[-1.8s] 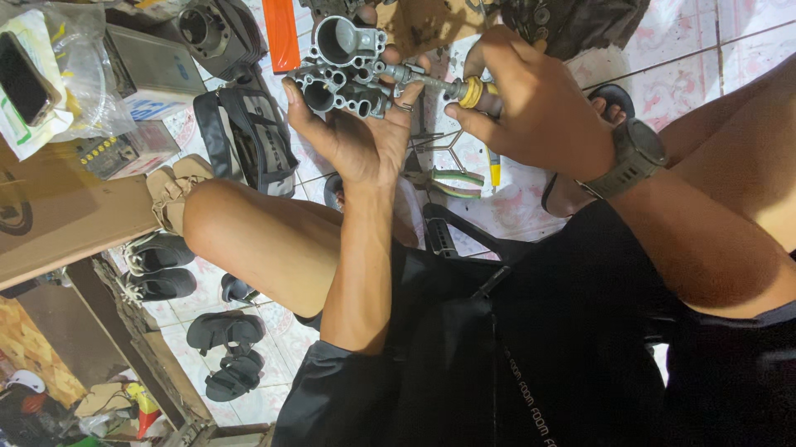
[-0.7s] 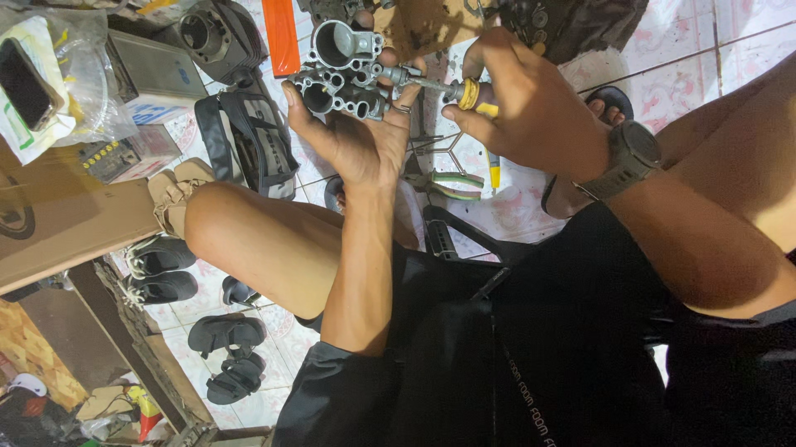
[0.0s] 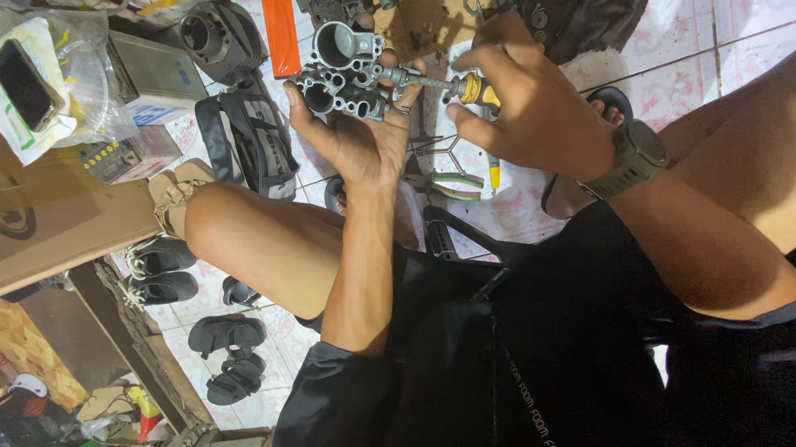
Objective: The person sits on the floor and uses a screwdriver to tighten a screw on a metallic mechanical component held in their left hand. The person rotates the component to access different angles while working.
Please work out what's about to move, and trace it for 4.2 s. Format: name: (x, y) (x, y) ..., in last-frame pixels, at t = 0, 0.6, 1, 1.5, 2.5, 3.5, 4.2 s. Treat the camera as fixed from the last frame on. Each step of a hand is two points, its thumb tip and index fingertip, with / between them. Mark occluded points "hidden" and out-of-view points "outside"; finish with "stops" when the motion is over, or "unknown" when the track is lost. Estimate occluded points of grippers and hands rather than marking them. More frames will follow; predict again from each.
silver carburetor body: (345, 76) (345, 74) (345, 76) (346, 75) (348, 76) (357, 77) (367, 77)
left hand: (292, 92)/(339, 39) (293, 93)/(340, 41) (295, 92)/(341, 38) (295, 91)/(344, 37) (297, 92)/(346, 38) (304, 92)/(338, 43) (316, 92)/(360, 50)
right hand: (455, 118)/(461, 70) (457, 114)/(466, 85) (460, 118)/(464, 77) (465, 110)/(472, 78) (459, 113)/(477, 81) (456, 105)/(453, 80) (459, 94)/(463, 95)

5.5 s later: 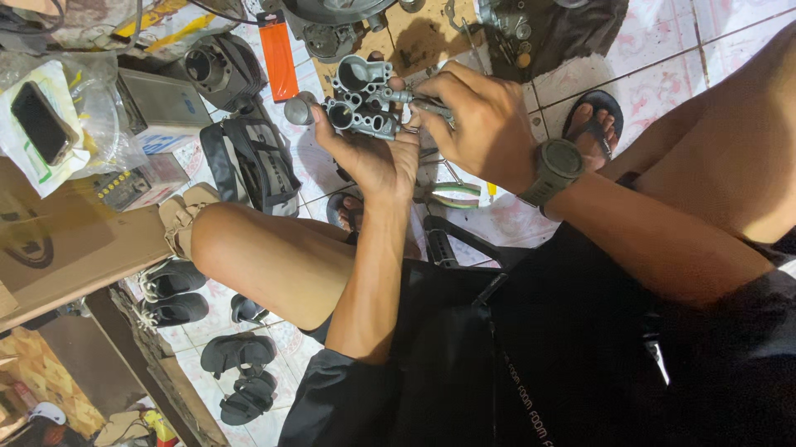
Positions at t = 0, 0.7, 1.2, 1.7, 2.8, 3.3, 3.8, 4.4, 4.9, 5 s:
silver carburetor body: (364, 99) (375, 97) (375, 96) (378, 96) (384, 90) (411, 92) (412, 89) (395, 90) (396, 85) (388, 82)
yellow and black screwdriver: (443, 110) (457, 107) (456, 106) (460, 106) hidden hidden hidden (492, 87) (506, 85) (511, 83)
small metal needle valve: (407, 97) (418, 95) (417, 94) (421, 93) (434, 91) (458, 102) (461, 99) (443, 96) (457, 97) (459, 95)
left hand: (317, 114)/(359, 77) (327, 108)/(374, 74) (329, 107)/(374, 73) (334, 106)/(377, 73) (338, 96)/(381, 65) (368, 95)/(410, 76) (367, 91)/(416, 73) (344, 98)/(400, 58) (344, 92)/(399, 53) (338, 90)/(386, 51)
right hand: (418, 112)/(425, 101) (428, 108)/(436, 95) (430, 109)/(437, 94) (435, 109)/(442, 92) (520, 22)/(539, 34) (559, 11)/(578, 12) (546, 10)/(550, 16) (451, 107)/(450, 98) (468, 106)/(471, 108) (475, 103)/(483, 109)

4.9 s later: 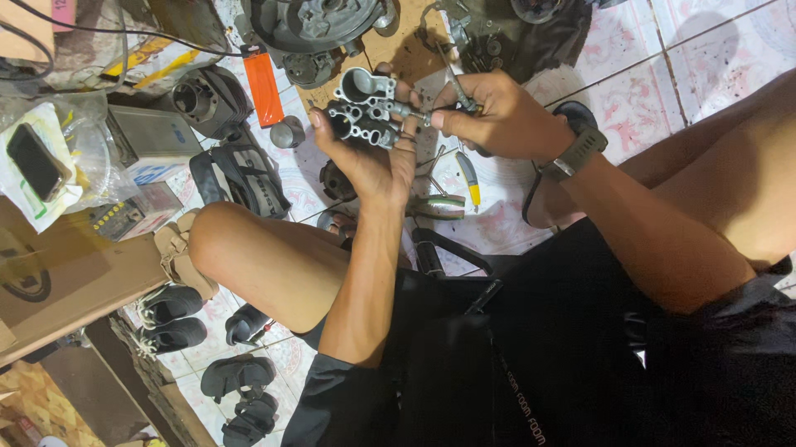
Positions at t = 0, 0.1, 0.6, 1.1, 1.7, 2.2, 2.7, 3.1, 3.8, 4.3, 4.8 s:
silver carburetor body: (366, 110) (358, 107) (371, 107) (382, 118) (377, 128) (369, 138) (344, 141) (327, 132) (322, 131) (321, 131) (330, 139)
yellow and black screwdriver: (469, 104) (475, 102) hidden hidden hidden (495, 85) (435, 165) (416, 200) (405, 196) stops
left hand: (315, 120)/(366, 80) (309, 118)/(355, 79) (323, 115)/(368, 85) (343, 124)/(379, 98) (332, 137)/(372, 107) (315, 151)/(371, 108) (283, 151)/(354, 105) (268, 150)/(332, 91) (268, 151)/(327, 93) (266, 151)/(325, 98) (278, 154)/(329, 117)
right hand: (435, 126)/(439, 128) (443, 122)/(451, 128) (541, 32)/(562, 46) (526, 74)/(528, 79) (544, 43)/(556, 34) (484, 24)/(463, 34) (430, 194)/(408, 157) (403, 205)/(380, 190) (390, 187)/(391, 205) (391, 186)/(402, 209) (394, 199)/(398, 206)

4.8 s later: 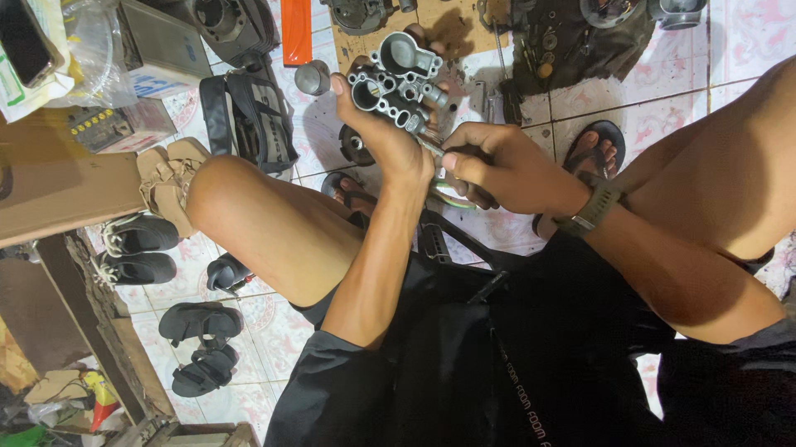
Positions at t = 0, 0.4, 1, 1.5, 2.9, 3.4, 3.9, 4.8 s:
silver carburetor body: (397, 84) (399, 84) (378, 75) (382, 77) (383, 71) (382, 65) (389, 66) (392, 66)
yellow and black screwdriver: (463, 168) (460, 159) (469, 145) (470, 151) (472, 132) (470, 150) (472, 147) (472, 140)
left hand: (335, 86)/(402, 60) (344, 84)/(400, 48) (319, 82)/(383, 56) (328, 76)/(390, 28) (320, 69)/(397, 28) (319, 68)/(399, 28) (324, 72)/(398, 38) (327, 70)/(405, 33)
right hand: (449, 166)/(449, 175) (449, 166)/(453, 166) (454, 150)/(457, 153) (457, 135)/(470, 162) (452, 141)/(453, 137) (460, 151)/(446, 151) (458, 152)/(447, 143) (459, 150)/(459, 151)

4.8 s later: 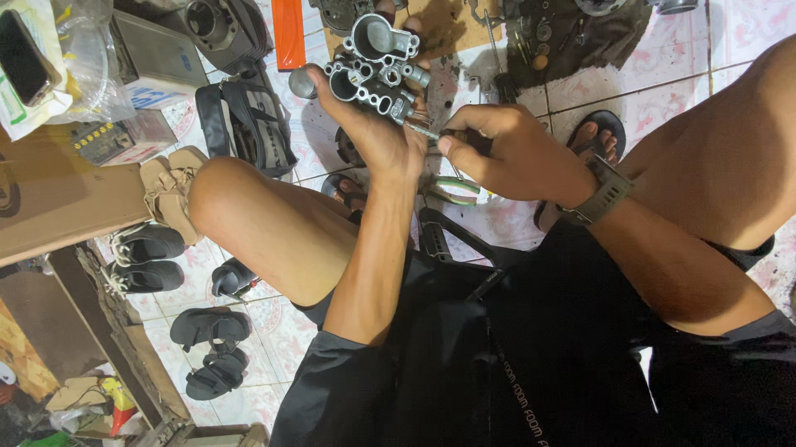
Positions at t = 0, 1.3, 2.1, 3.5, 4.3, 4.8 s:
silver carburetor body: (376, 70) (369, 69) (365, 76) (361, 84) (376, 48) (383, 50)
yellow and black screwdriver: (460, 139) (453, 146) (458, 146) (460, 146) (486, 115) (500, 106)
left hand: (310, 77)/(386, 35) (304, 78)/(374, 19) (298, 81)/(367, 24) (298, 88)/(371, 25) (415, 103)/(322, 56) (421, 101)/(321, 42)
right hand: (446, 150)/(448, 151) (436, 172)/(456, 141) (447, 128)/(468, 168) (446, 134)/(465, 169) (462, 132)/(467, 119) (474, 126)/(479, 115)

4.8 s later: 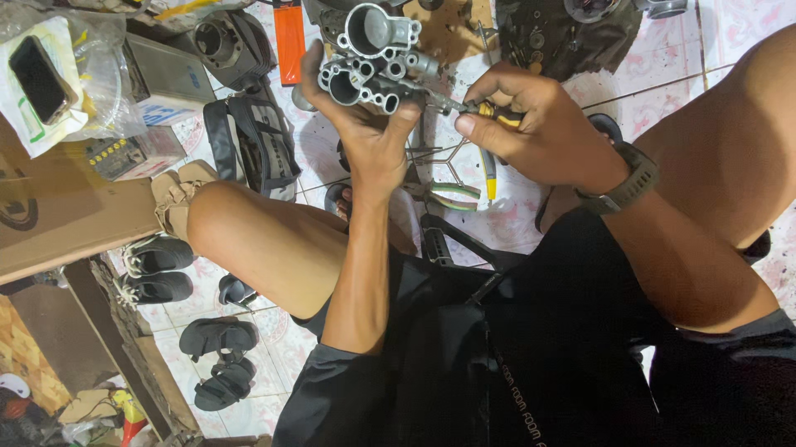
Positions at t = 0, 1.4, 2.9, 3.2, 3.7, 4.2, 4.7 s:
left hand: (410, 108)/(314, 56) (430, 120)/(338, 63) (425, 110)/(330, 57) (425, 109)/(335, 57) (430, 111)/(336, 58) (431, 111)/(342, 61) (429, 110)/(335, 57)
right hand: (462, 130)/(467, 120) (485, 121)/(479, 137) (468, 130)/(488, 82) (468, 128)/(495, 94) (468, 129)/(499, 90) (463, 131)/(491, 96) (464, 132)/(488, 87)

